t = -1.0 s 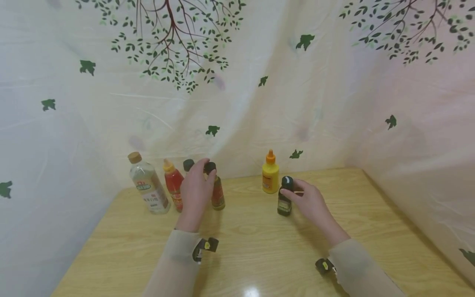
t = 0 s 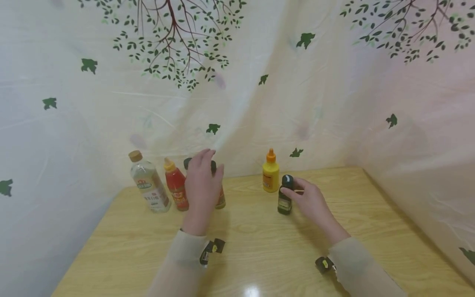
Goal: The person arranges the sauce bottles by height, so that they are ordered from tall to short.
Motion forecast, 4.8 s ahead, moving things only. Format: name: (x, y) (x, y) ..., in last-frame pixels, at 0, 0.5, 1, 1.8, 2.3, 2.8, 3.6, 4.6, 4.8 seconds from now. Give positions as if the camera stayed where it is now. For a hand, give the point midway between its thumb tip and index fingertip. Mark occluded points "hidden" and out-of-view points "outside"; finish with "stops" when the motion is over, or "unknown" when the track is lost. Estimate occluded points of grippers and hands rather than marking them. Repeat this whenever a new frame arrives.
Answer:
yellow squeeze bottle with orange cap: (271, 175) (271, 175) (271, 175) (272, 175) (272, 175) (272, 175) (260, 181) (242, 191) (241, 191)
left hand: (220, 159) (256, 152) (268, 149) (274, 155) (273, 156) (273, 156) (261, 161) (241, 172) (239, 172)

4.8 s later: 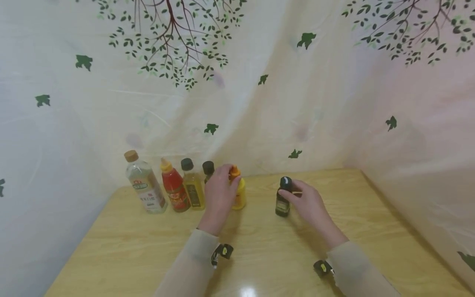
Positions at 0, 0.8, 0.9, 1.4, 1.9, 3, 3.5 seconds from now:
small dark bottle with black cap: (284, 198) (283, 198) (283, 198) (284, 197) (283, 197) (266, 190) (259, 188)
right hand: (281, 188) (281, 187) (282, 187) (281, 187) (281, 187) (265, 178) (256, 177)

